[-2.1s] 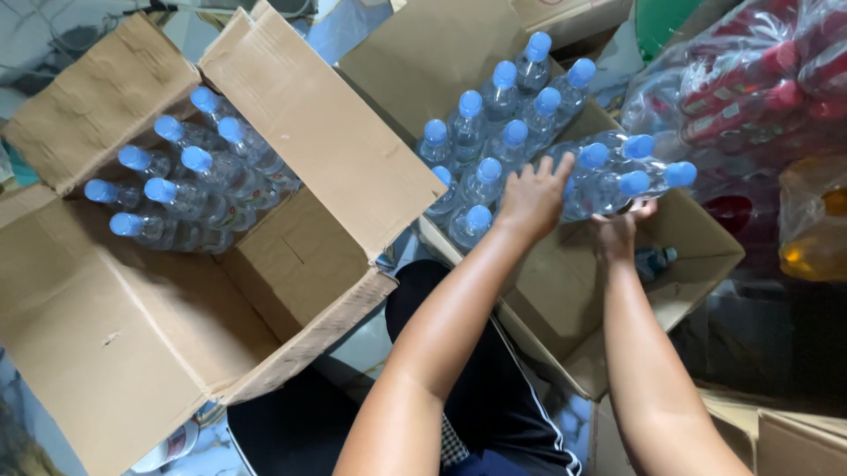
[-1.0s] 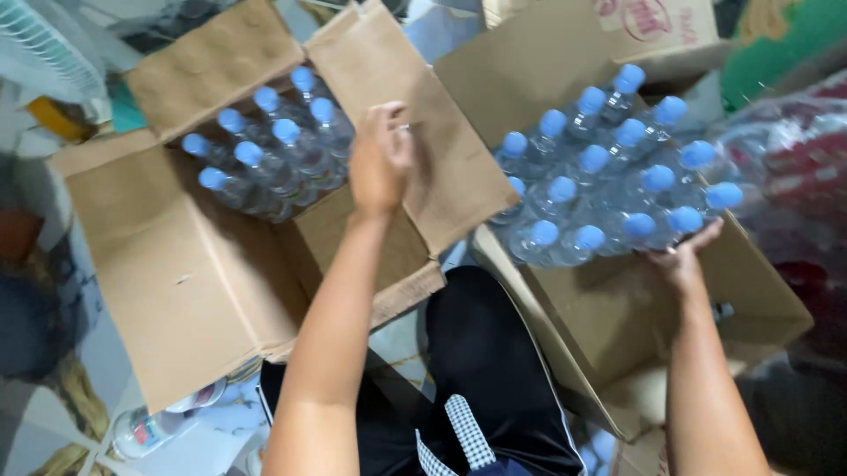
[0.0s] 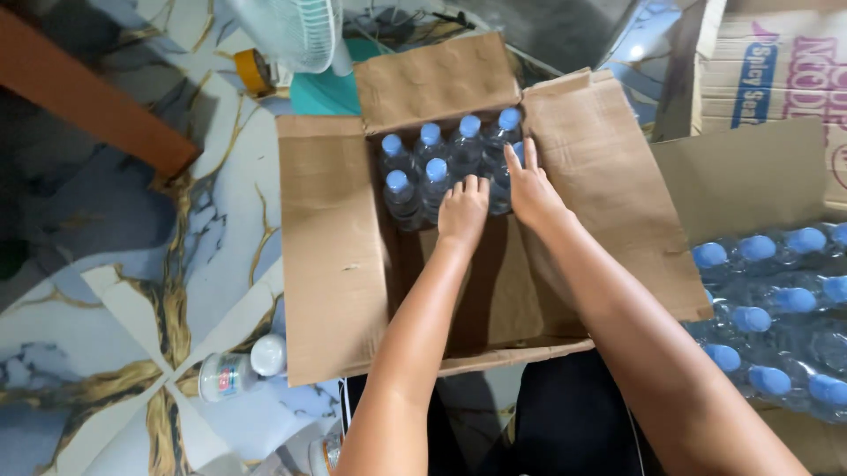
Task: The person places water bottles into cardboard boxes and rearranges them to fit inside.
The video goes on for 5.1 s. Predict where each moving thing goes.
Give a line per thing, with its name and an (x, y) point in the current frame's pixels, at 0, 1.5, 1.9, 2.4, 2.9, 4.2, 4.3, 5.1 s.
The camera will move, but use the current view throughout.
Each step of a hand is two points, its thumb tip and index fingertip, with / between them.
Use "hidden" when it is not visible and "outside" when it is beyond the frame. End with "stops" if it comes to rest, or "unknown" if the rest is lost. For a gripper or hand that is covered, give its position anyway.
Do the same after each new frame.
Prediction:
clear water bottle with blue cap: (472, 189) outside (817, 430) (828, 435) outside outside outside outside
clear water bottle with blue cap: (507, 178) outside outside outside outside outside stops
left hand: (479, 192)/(481, 188) outside outside outside outside outside outside (608, 223)/(626, 185)
right hand: (522, 187)/(510, 145) outside outside outside outside (774, 390)/(817, 378) (790, 394)/outside (825, 386)/outside

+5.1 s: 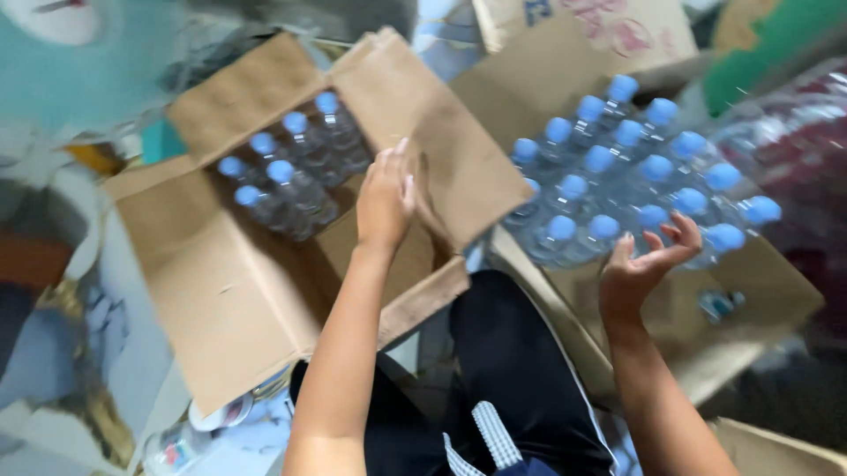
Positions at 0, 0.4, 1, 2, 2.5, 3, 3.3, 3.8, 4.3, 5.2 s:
clear water bottle with blue cap: (275, 214) (275, 214) (289, 222) (496, 258) (694, 329) (633, 273) (622, 270) (634, 245) (636, 245) (627, 242)
clear water bottle with blue cap: (304, 194) (304, 194) (319, 200) (699, 291) (734, 326) (664, 283) (662, 282) (657, 279) (657, 276) (655, 272)
left hand: (411, 178)/(406, 142) (289, 209)/(279, 186) (296, 224)/(279, 197) (542, 256)/(541, 212) (706, 321)/(747, 279) (626, 271)/(658, 255) (619, 271)/(639, 257) (637, 243)/(647, 235) (627, 243)/(659, 218) (485, 206)/(496, 174)
right hand: (627, 241)/(675, 220) (400, 201)/(390, 158) (335, 203)/(302, 176) (703, 279)/(725, 268) (743, 316)/(773, 304) (650, 273)/(678, 259) (626, 294)/(680, 268) (622, 287)/(677, 264) (617, 285)/(677, 263) (596, 316)/(609, 306)

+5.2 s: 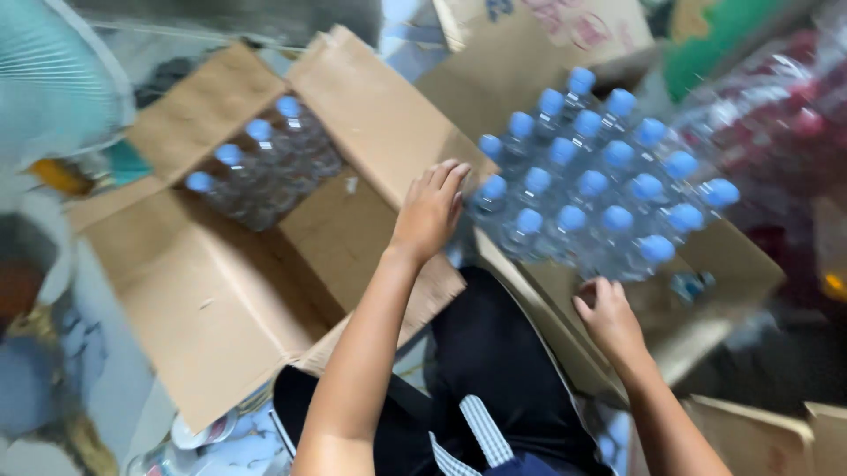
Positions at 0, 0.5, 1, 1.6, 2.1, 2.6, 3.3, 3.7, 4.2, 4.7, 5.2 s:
clear water bottle with blue cap: (233, 202) (233, 202) (241, 210) (257, 219) (269, 233) (505, 222) (543, 242) (531, 255) (525, 252) (512, 257) (512, 257)
clear water bottle with blue cap: (257, 181) (257, 181) (266, 191) (280, 215) (448, 231) (512, 250) (575, 269) (562, 260) (563, 261) (556, 253) (556, 253)
left hand: (458, 198)/(466, 166) (260, 218)/(248, 192) (255, 211)/(231, 182) (256, 214)/(252, 200) (271, 213)/(248, 195) (539, 222)/(530, 186) (559, 252)/(571, 227) (531, 258)/(546, 238) (527, 258)/(544, 225) (377, 202)/(372, 174) (280, 187)/(272, 159)
right hand: (577, 298)/(589, 287) (393, 228)/(380, 212) (282, 189)/(245, 166) (282, 205)/(272, 186) (481, 226)/(498, 205) unknown

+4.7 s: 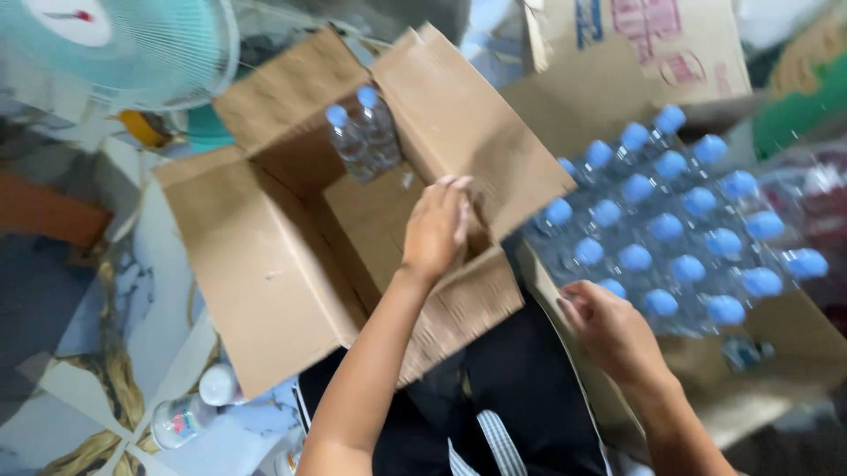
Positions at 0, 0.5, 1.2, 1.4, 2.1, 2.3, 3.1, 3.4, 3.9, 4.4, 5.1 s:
open brown cardboard box: (364, 218) (364, 218) (364, 218) (364, 218) (364, 218) (364, 218) (364, 218) (364, 218) (364, 218) (352, 192) (338, 231)
clear water bottle with blue cap: (352, 144) (352, 144) (362, 168) (350, 181) (546, 259) (747, 298) (663, 323) (624, 318) (616, 324) stops
clear water bottle with blue cap: (379, 128) (379, 128) (393, 156) (383, 185) (641, 307) (808, 350) (691, 338) (657, 330) (658, 326) (679, 324) (679, 324)
left hand: (466, 208)/(469, 180) (361, 175)/(359, 147) (368, 175)/(369, 158) (359, 184)/(356, 159) (581, 253)/(573, 198) (771, 297)/(803, 239) (673, 335)/(707, 313) (633, 334)/(657, 310) (476, 264)/(484, 231) (315, 264)/(248, 248) (349, 354)/(298, 343)
right hand: (561, 303)/(565, 292) (408, 176)/(391, 144) (392, 161)/(389, 150) (389, 177)/(381, 161) (693, 272)/(808, 234) outside (707, 328)/(725, 323) (670, 319)/(681, 315) (673, 316)/(707, 297) (455, 265)/(468, 244) (457, 220)/(463, 178)

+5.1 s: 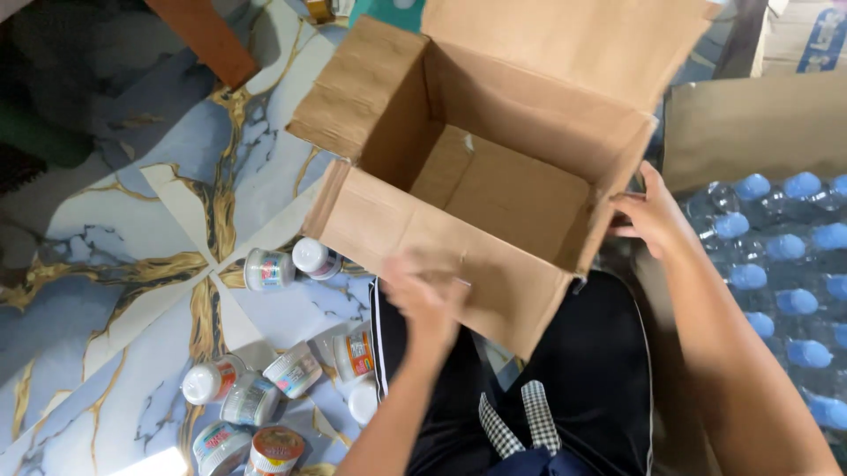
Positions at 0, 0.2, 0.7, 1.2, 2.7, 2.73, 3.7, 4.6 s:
open brown cardboard box: (483, 165) (462, 161) (475, 177) (503, 191) (509, 193) stops
clear water bottle with blue cap: (747, 371) (747, 371) (747, 371) (747, 371) (747, 371) (776, 375) outside (696, 211)
left hand: (462, 285)/(412, 256) (357, 261)/(328, 271) (417, 322)/(412, 309) (446, 321)/(438, 306) (765, 386)/(774, 364) (762, 386)/(774, 361) (815, 407)/outside (661, 332)/(625, 254)
right hand: (614, 201)/(637, 161) (600, 244)/(611, 225) (610, 319)/(596, 301) (623, 333)/(611, 309) outside (844, 402)/outside outside (821, 95)/(790, 110)

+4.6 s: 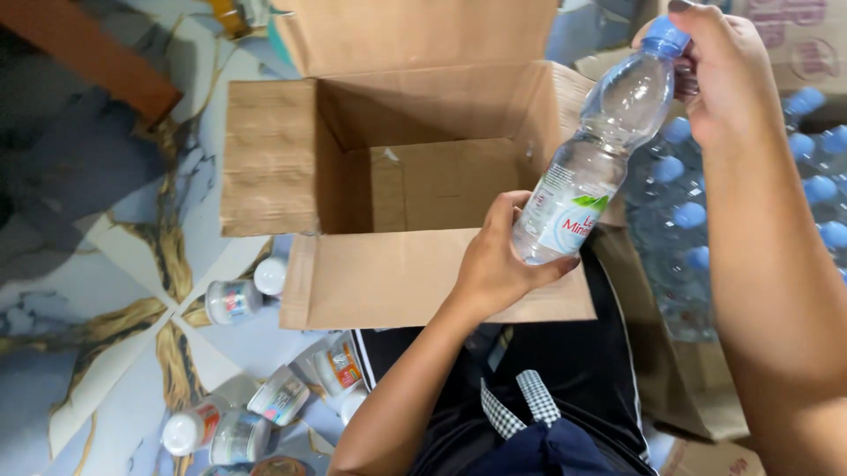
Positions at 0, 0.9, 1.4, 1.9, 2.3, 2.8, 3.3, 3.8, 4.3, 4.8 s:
clear water bottle with blue cap: (596, 148) (447, 165) (443, 170) (388, 87) (371, 94) (352, 99) (352, 106) (355, 113) (347, 119) (347, 119)
left hand: (575, 267)/(536, 200) (496, 295)/(415, 239) (495, 309)/(405, 257) (419, 177)/(355, 104) (399, 152)/(369, 120) (378, 143)/(365, 118) (385, 148)/(370, 126) (390, 157)/(377, 138) (476, 177)/(455, 142) (675, 281)/(691, 241)
right hand: (682, 17)/(661, 37) (459, 209)/(472, 96) (482, 198)/(467, 106) (494, 18)/outside (370, 112)/(361, 61) (356, 123)/(356, 78) (369, 132)/(383, 103) (388, 145)/(394, 126) (580, 202)/(572, 180) (811, 294)/(807, 282)

